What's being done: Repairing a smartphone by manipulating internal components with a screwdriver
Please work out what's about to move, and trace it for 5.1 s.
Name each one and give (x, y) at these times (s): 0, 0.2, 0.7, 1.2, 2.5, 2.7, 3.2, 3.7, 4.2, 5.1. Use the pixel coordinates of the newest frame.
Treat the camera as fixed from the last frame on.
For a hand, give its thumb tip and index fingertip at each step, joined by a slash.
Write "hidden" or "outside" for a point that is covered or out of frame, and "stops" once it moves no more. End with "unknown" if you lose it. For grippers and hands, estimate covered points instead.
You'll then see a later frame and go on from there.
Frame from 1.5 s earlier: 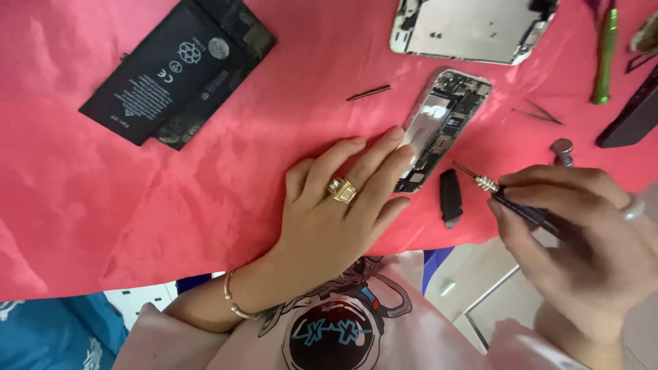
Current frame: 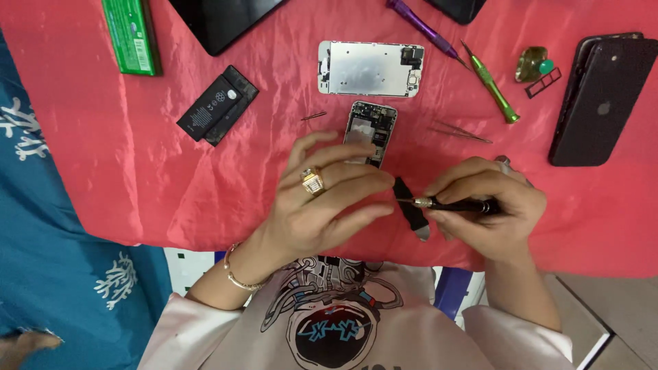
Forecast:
black precision screwdriver with silver chuck: (454, 205) (454, 191) (456, 134) (456, 130) (423, 106) (422, 104) (431, 108) (439, 107) (442, 103) (430, 168)
left hand: (393, 206)/(385, 183) (396, 187)/(395, 182) (377, 50)/(372, 39) (361, 33)/(362, 19) (349, 96)/(351, 95) (349, 98)/(353, 96) (356, 82)/(358, 72) (394, 65)/(387, 58) (389, 50)/(387, 50) (370, 155)/(372, 144)
right hand: (427, 214)/(445, 198) (425, 200)/(445, 187) (433, 134)/(449, 126) (433, 130)/(447, 124) (411, 105)/(414, 97) (411, 102)/(414, 94) (416, 106)/(420, 97) (428, 105)/(432, 99) (431, 100)/(433, 97) (425, 167)/(424, 156)

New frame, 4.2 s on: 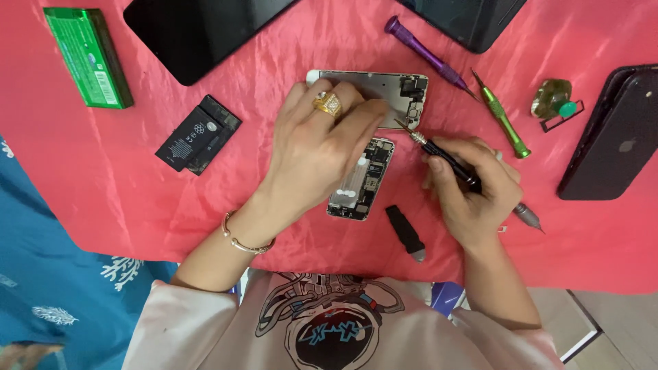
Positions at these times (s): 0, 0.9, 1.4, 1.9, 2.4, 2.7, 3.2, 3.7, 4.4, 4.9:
black precision screwdriver with silver chuck: (444, 157) (426, 230) (418, 254) (422, 267) (426, 268) (426, 261) (429, 272) (428, 276) (425, 284) (427, 281)
left hand: (383, 106)/(382, 104) (358, 228)/(361, 218) (344, 250)/(349, 241) (347, 260)/(356, 258) (349, 260)/(360, 258) (354, 264)/(363, 256) (368, 272)/(371, 265) (367, 276)/(373, 269) (367, 290)/(372, 279) (367, 291)/(374, 283)
right hand: (432, 154)/(434, 148) (420, 231)/(420, 213) (412, 251)/(411, 238) (411, 270)/(417, 249) (420, 263)/(418, 248) (411, 267)/(416, 248) (419, 281)/(424, 259) (418, 284)/(423, 260) (421, 291)/(413, 264) (422, 289)/(417, 262)

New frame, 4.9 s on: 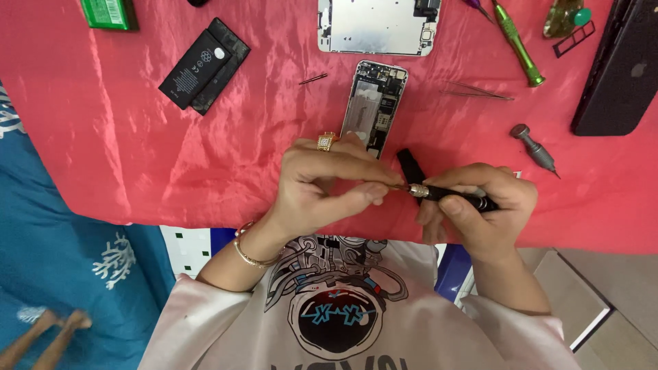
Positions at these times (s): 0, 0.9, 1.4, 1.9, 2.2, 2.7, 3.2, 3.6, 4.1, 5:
black precision screwdriver with silver chuck: (449, 195) (457, 208) (453, 206) (449, 176) (429, 155) (421, 148) (415, 145) (412, 147) (383, 142) (390, 140)
left hand: (389, 186)/(397, 176) (388, 198)/(384, 187) (387, 193)/(383, 182) (353, 146)/(350, 130) (373, 167)/(350, 121) (369, 141)/(355, 127) (366, 141)/(355, 131) (365, 141)/(355, 133) (364, 139)/(354, 125) (345, 135)/(339, 124)
right hand: (444, 198)/(435, 182) (453, 209)/(441, 189) (437, 211)/(444, 190) (430, 177)/(439, 168) (413, 156)/(416, 145) (412, 140)/(411, 136) (408, 139)/(407, 134) (406, 139)/(404, 132) (390, 140)/(402, 146) (381, 139)/(416, 155)

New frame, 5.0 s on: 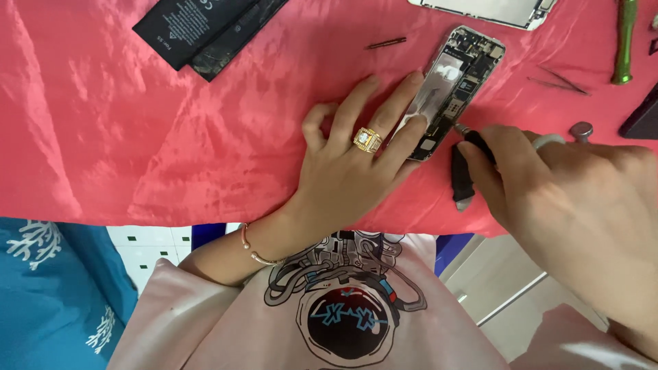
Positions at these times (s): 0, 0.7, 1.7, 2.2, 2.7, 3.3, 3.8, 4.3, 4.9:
black precision screwdriver with silver chuck: (478, 143) (478, 139) (489, 135) (487, 135) (485, 136) (484, 136) (489, 137) (493, 138) (529, 155)
right hand: (466, 140)/(516, 168) (470, 136)/(511, 160) (486, 140)/(513, 136) (481, 137)/(498, 125) (483, 138)/(489, 121) (471, 135)/(509, 134) (482, 135)/(499, 121) (477, 134)/(505, 150) (503, 141)/(514, 140)

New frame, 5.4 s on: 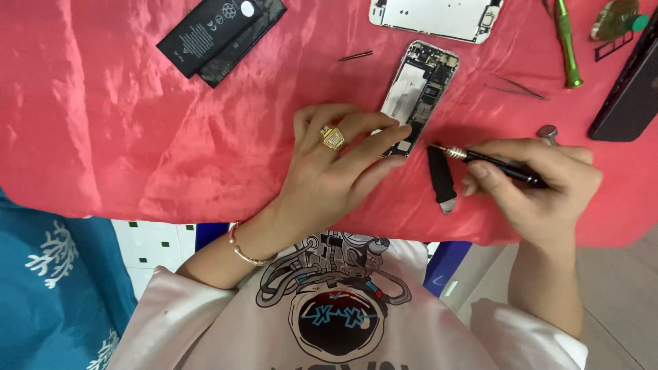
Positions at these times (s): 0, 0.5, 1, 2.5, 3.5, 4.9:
black precision screwdriver with silver chuck: (493, 164) (514, 160) (531, 112) (547, 119) (520, 97) (558, 40)
left hand: (406, 157)/(403, 130) (444, 141)/(446, 136) (495, 4)/(488, 5) (329, 156)/(346, 121) (386, 5)/outside (387, 48)/(385, 41)
right hand: (470, 156)/(474, 152) (493, 156)/(491, 152) (513, 105)/(515, 98) (539, 118)/(552, 104) (503, 88)/(517, 84) (547, 41)/(561, 29)

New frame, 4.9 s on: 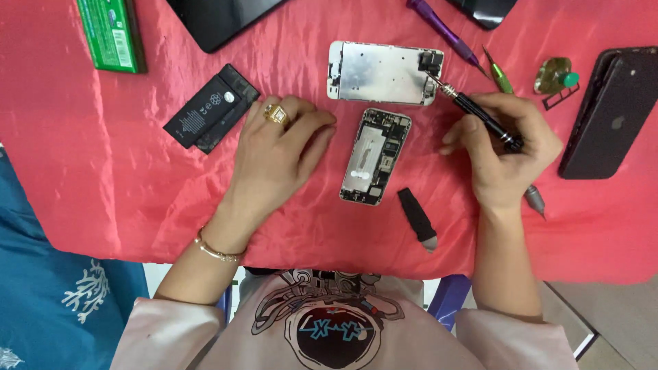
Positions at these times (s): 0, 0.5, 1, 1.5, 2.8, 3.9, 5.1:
black precision screwdriver with silver chuck: (476, 111) (472, 196) (476, 113) (472, 105) (488, 250) (484, 301) (472, 275)
left hand: (332, 125)/(330, 120) (335, 139)/(331, 133) (335, 152)/(336, 145) (331, 149)/(334, 143) (415, 249)/(413, 240) (414, 295)/(413, 293) (407, 286)/(412, 275)
right hand: (468, 111)/(475, 102) (467, 194)/(466, 183) (453, 114)/(458, 99) (453, 112)/(453, 97) (464, 251)/(471, 231) (459, 298)/(469, 287) (436, 272)/(451, 257)

